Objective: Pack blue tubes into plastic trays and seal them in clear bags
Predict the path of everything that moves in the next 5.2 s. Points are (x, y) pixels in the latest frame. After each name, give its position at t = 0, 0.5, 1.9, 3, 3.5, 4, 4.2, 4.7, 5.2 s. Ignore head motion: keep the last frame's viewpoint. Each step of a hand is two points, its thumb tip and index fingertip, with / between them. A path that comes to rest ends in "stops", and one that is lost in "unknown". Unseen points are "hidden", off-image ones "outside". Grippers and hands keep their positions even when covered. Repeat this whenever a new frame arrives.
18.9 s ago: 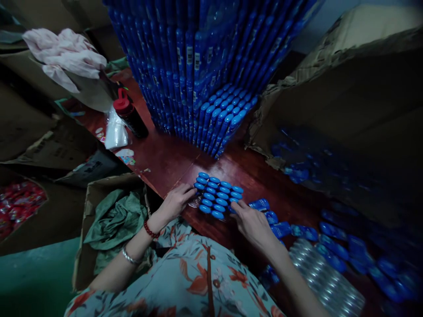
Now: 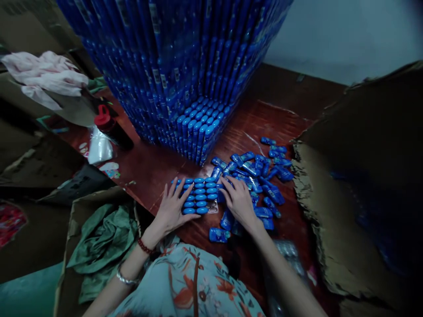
tray filled with blue tubes: (196, 195) (188, 190) stops
blue tube: (219, 235) (219, 235) (219, 235) (219, 235) (206, 231) (221, 236) (216, 238) (202, 244) (159, 200)
blue tube: hidden hidden hidden hidden hidden (260, 208) (254, 208) (230, 209) (210, 206)
left hand: (197, 213)/(192, 184) (191, 194)/(196, 182) (174, 196)/(171, 192) (168, 198)/(166, 190) (194, 234)/(202, 225) (216, 226)/(218, 224) (233, 225)/(230, 212) (198, 237)/(200, 228) (153, 205)/(151, 200)
right hand: (224, 188)/(220, 178) (218, 189)/(217, 184) (213, 201)/(202, 197) (209, 203)/(200, 201) (199, 230)/(196, 220) (248, 210)/(257, 205) (248, 209)/(255, 204) (228, 209)/(235, 206) (209, 210)/(201, 206)

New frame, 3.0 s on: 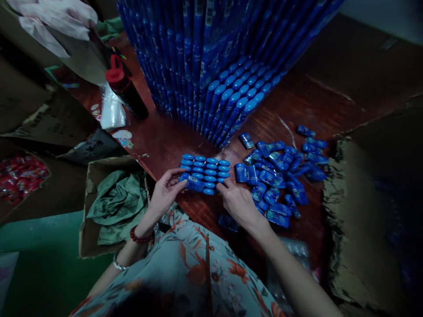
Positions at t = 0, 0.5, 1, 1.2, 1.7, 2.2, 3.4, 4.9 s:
blue tube: (229, 223) (217, 216) (230, 222) (225, 223) (210, 225) (172, 178) (188, 177) hidden
blue tube: hidden hidden (283, 207) (275, 205) (246, 200) (224, 192) (224, 193) hidden
left hand: (187, 180)/(183, 170) (211, 222)/(219, 214) (232, 216)/(234, 214) (247, 217)/(246, 203) (213, 224)/(214, 214) (168, 184)/(166, 178) (183, 184)/(193, 177) (188, 173)/(202, 165)
right hand: (226, 191)/(216, 187) (216, 219)/(212, 207) (275, 209)/(284, 204) (274, 207)/(280, 202) (249, 202)/(255, 199) (226, 199)/(217, 193) (228, 225)/(225, 214) (182, 184)/(182, 182)

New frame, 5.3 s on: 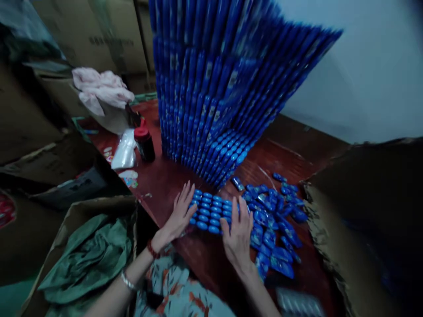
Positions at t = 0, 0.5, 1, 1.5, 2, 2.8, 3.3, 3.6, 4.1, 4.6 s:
tray filled with blue tubes: (213, 212) (217, 215) (242, 135) (242, 131) stops
empty clear plastic tray: (299, 303) (299, 303) (299, 303) (299, 303) outside outside (274, 307) (271, 275) (272, 271) (254, 260)
left hand: (198, 207)/(197, 188) (192, 207)/(200, 196) (248, 159)/(224, 139) (227, 211)/(227, 190) outside/(239, 311) unknown

